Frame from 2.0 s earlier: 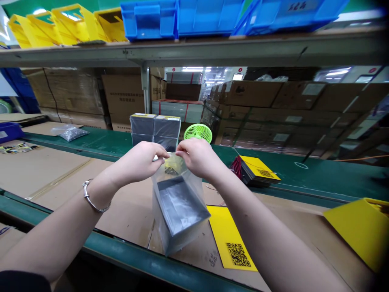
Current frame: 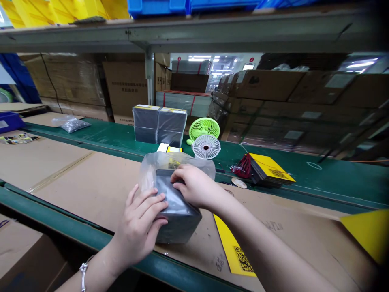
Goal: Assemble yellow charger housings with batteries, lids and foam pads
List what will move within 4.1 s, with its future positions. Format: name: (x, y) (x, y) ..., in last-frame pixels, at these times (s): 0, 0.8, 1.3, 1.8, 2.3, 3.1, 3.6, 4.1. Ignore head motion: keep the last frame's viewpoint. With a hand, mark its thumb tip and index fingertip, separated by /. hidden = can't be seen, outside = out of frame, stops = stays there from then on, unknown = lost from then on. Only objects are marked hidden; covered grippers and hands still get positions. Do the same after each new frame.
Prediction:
dark gray box in clear plastic bag: (176, 204) (176, 207) (175, 206) (174, 207) (175, 209) (174, 211) (175, 212) hidden
left hand: (162, 217)/(171, 207) (164, 183)/(164, 182) (158, 180)/(161, 184) (159, 178)/(159, 182) (157, 179)/(158, 184) (162, 183)/(161, 186) (173, 188)/(170, 194) unknown
right hand: (176, 183)/(174, 184) (189, 187)/(186, 183) (188, 184)/(183, 184) (193, 190)/(191, 191) (177, 186)/(171, 176) (179, 183)/(172, 182) (189, 182)/(186, 185) (192, 247)/(179, 256)

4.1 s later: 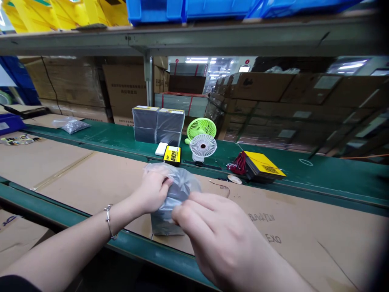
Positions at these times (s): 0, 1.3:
right hand: (188, 218)/(178, 227) (168, 205)/(167, 203)

